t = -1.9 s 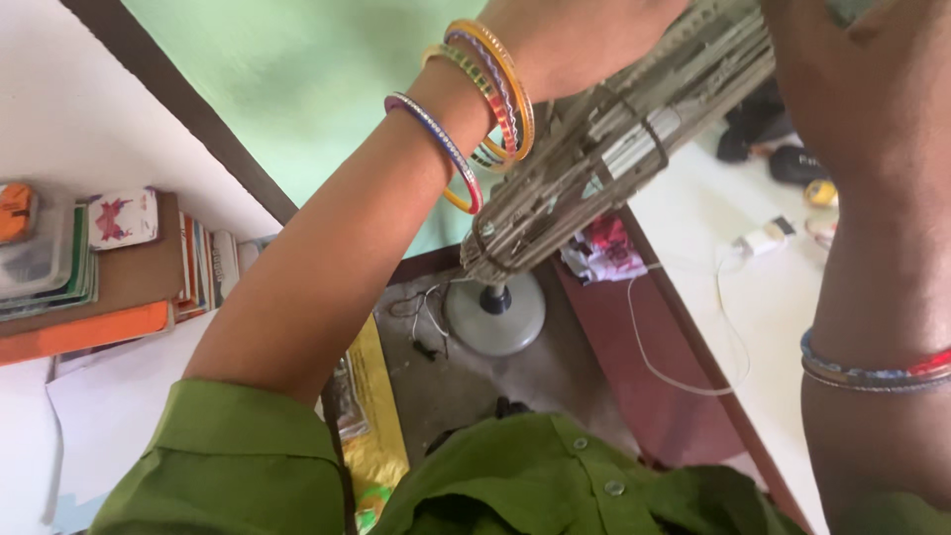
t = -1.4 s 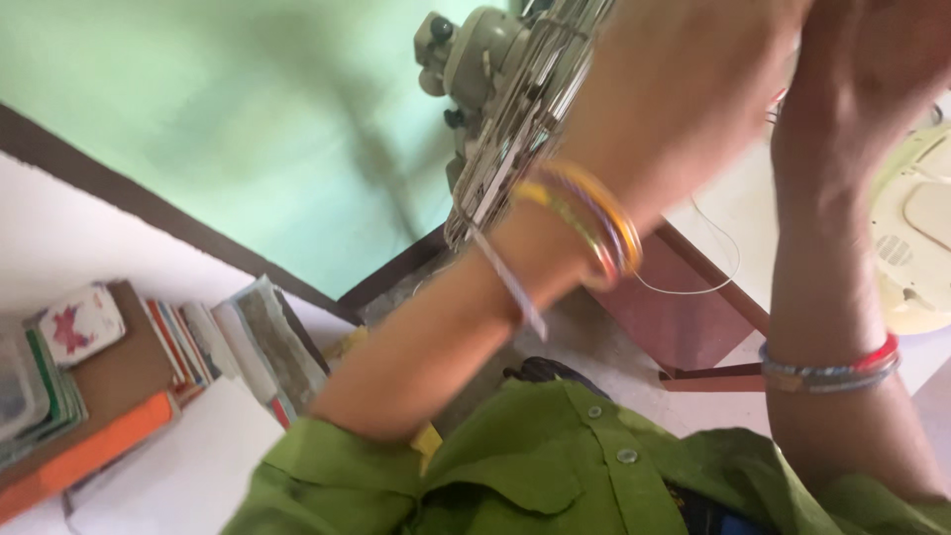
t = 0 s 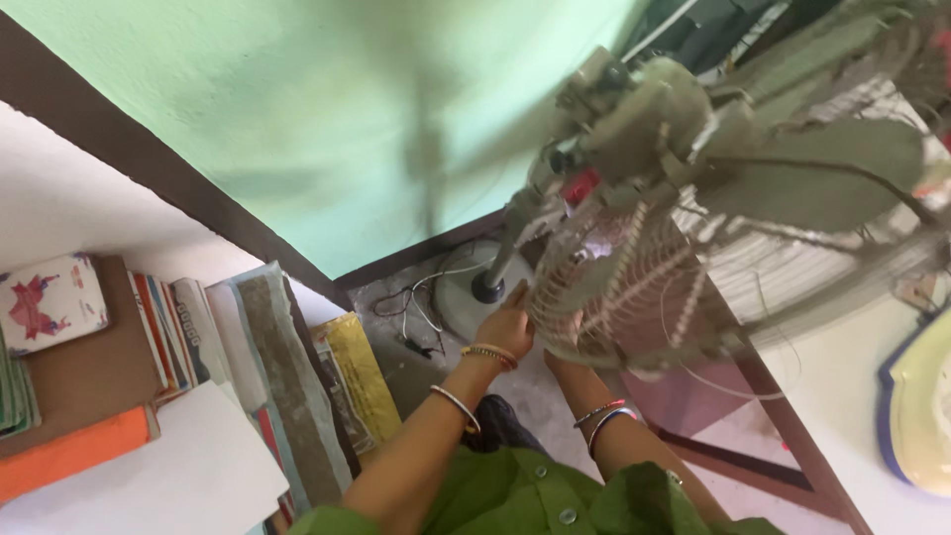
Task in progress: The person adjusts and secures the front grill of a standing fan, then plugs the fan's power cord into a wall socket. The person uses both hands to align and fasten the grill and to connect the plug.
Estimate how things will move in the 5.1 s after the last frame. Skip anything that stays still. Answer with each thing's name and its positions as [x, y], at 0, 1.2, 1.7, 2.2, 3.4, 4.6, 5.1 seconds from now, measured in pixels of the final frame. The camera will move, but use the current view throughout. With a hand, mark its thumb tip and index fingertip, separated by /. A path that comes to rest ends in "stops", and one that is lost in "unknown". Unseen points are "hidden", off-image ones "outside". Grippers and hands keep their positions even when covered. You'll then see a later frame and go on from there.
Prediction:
left hand: [534, 322]/[532, 287] [488, 358]/[485, 324] [489, 358]/[485, 325] [490, 355]/[487, 321] [485, 372]/[485, 338] [548, 367]/[549, 337] [539, 352]/[538, 332]
right hand: [538, 296]/[547, 280] [546, 253]/[582, 231] [542, 255]/[562, 239] [541, 253]/[562, 237] [503, 353]/[507, 341] [529, 267]/[527, 262] [524, 269]/[521, 264]

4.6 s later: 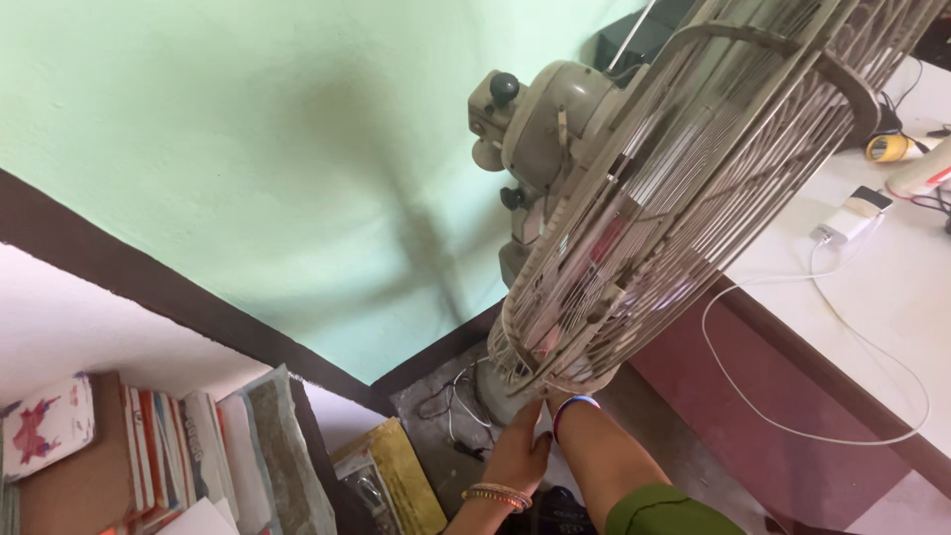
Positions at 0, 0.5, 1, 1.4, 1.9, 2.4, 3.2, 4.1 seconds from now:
left hand: [545, 434]/[539, 397] [539, 418]/[534, 393] [543, 413]/[544, 362] [532, 411]/[534, 358] [530, 414]/[531, 357] [530, 415]/[530, 357] [527, 411]/[528, 354] [550, 429]/[566, 382]
right hand: [521, 321]/[520, 315] [516, 324]/[515, 319] [509, 329]/[507, 325] [500, 335]/[498, 331] [497, 333]/[495, 329] [494, 333]/[493, 329] [489, 332]/[488, 328] [516, 321]/[518, 316]

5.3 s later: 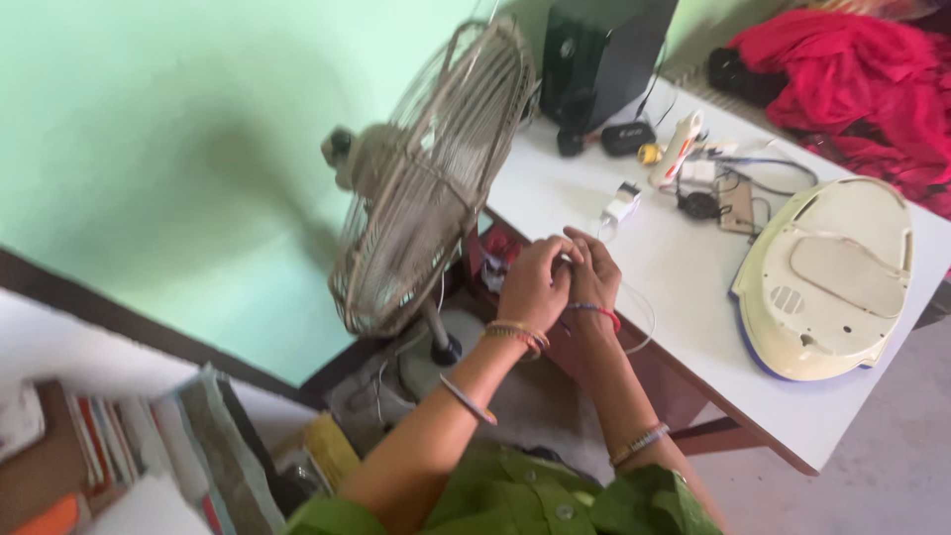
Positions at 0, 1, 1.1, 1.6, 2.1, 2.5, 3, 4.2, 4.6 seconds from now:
left hand: [565, 263]/[572, 257] [609, 169]/[619, 139] [606, 155]/[618, 123] [600, 117]/[606, 89] [626, 90]/[632, 66] [613, 94]/[627, 56] [579, 60]/[604, 19] [510, 46]/[521, 0] [484, 38]/[485, 9]
right hand: [578, 241]/[567, 232] [609, 161]/[608, 148] [608, 148]/[605, 135] [596, 115]/[591, 105] [626, 84]/[620, 78] [615, 73]/[616, 62] [595, 37]/[596, 26] [521, 23]/[515, 10] [490, 19]/[478, 6]

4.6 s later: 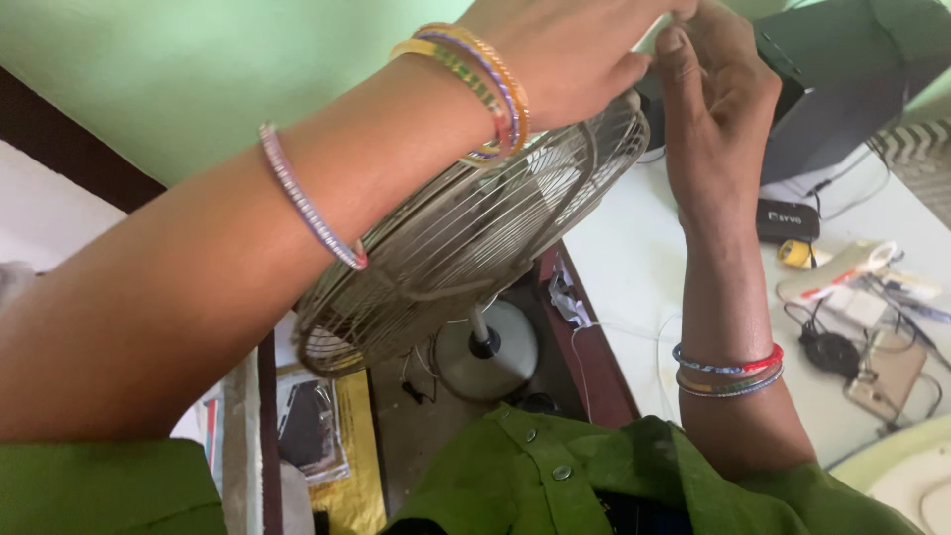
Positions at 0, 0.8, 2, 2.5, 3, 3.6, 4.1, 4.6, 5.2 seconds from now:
grey pedestal fan with wire grill: [475, 238] [475, 238] [475, 238] [529, 196] [500, 226] [495, 244] [493, 246] [493, 264] [505, 261]
left hand: [649, 53]/[675, 6] [369, 326]/[365, 317] [357, 450]/[343, 373] [340, 477]/[324, 399] [334, 421]/[351, 362] [292, 383]/[324, 331] [239, 359]/[251, 321] [221, 325]/[216, 298] [204, 304]/[200, 276]
right hand: [670, 34]/outside [648, 378]/[657, 369] [275, 514]/[286, 446] [266, 503]/[312, 396] [334, 441]/[378, 327] [384, 387]/[400, 308] [411, 366]/[415, 271] [519, 383]/[567, 265] [676, 381]/[714, 280]

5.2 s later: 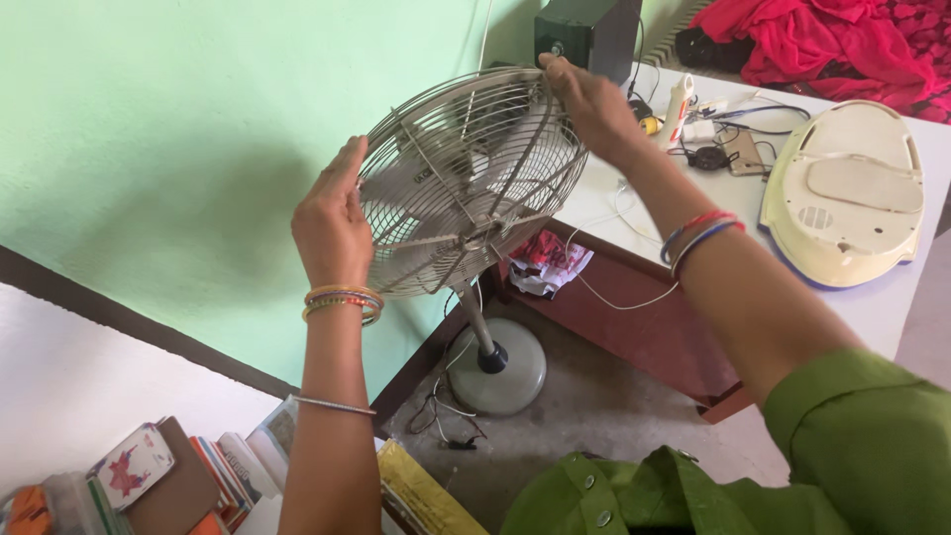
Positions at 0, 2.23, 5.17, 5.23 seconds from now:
left hand: [352, 187]/[362, 134] [405, 183]/[405, 144] [421, 158]/[416, 161] [419, 158]/[415, 158]

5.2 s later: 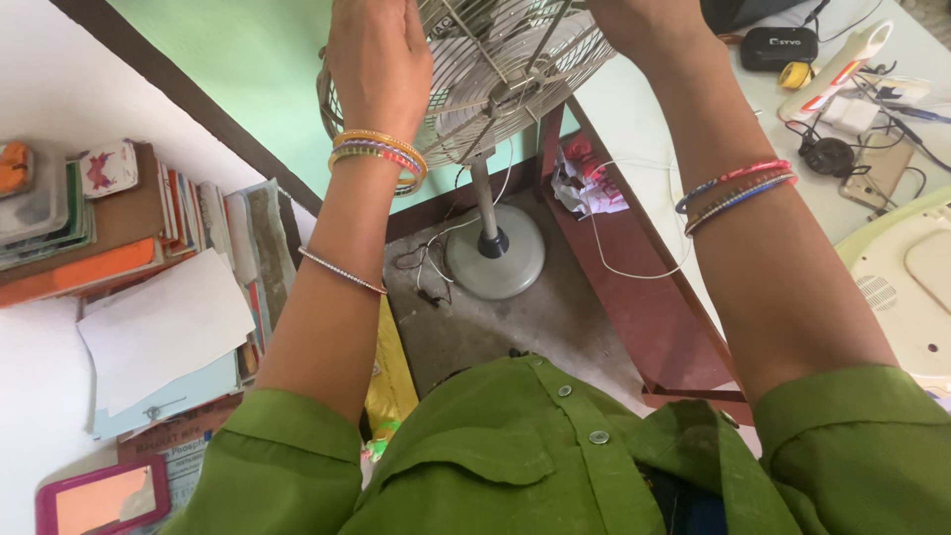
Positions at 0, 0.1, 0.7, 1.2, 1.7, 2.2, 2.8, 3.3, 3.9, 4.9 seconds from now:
grey pedestal fan with wire grill: [483, 59] [483, 57] [499, 18] [526, 17] [475, 27] [497, 66] [484, 48] [522, 3] [456, 4] [426, 52]
left hand: outside outside outside outside outside outside outside outside [368, 75]/outside [356, 67]/[319, 6]

